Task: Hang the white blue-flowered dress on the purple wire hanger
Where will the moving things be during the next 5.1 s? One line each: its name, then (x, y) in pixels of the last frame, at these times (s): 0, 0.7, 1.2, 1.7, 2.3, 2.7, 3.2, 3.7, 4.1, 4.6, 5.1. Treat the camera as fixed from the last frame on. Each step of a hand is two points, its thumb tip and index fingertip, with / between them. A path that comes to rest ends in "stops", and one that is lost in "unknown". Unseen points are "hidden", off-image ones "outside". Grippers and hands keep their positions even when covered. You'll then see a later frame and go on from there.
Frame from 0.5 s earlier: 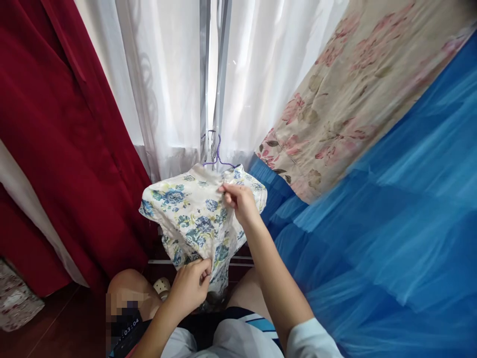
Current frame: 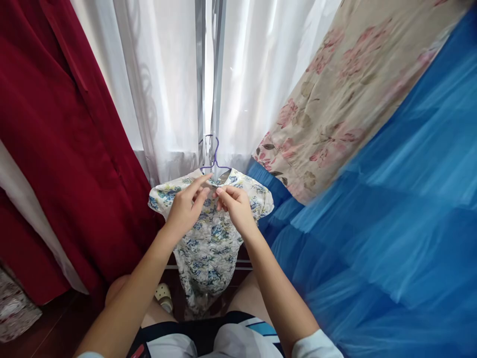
white blue-flowered dress: (207, 234) (216, 220) (242, 239) (206, 290) (246, 277) (225, 267) (214, 247) (207, 234) (217, 229) (214, 231) (211, 234)
left hand: (207, 194)/(211, 185) (155, 193)/(156, 197) (221, 227)/(224, 235) (208, 259)/(216, 269) (206, 275)/(196, 276) (175, 253)/(162, 260) (162, 214)/(163, 212) (181, 176)/(180, 178) (193, 176)/(195, 179) unknown
right hand: (219, 189)/(216, 199) (227, 223)/(226, 234) (241, 254)/(242, 258) (214, 292)/(208, 275) (286, 248)/(286, 256) (275, 223)/(269, 229) (253, 220)/(247, 210) (249, 202)/(239, 198) (270, 190)/(266, 179) unknown

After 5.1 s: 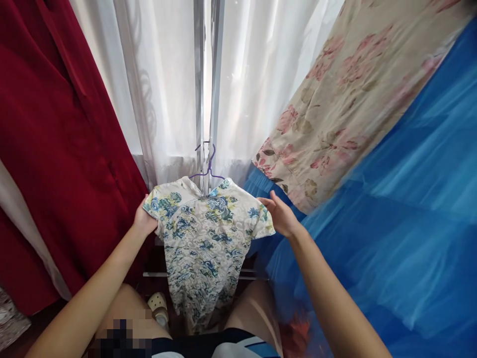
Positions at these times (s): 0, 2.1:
white blue-flowered dress: (207, 244) (187, 255)
left hand: (155, 192)/(171, 192) (168, 292)/(179, 272)
right hand: (256, 198)/(246, 207) (205, 280)/(207, 284)

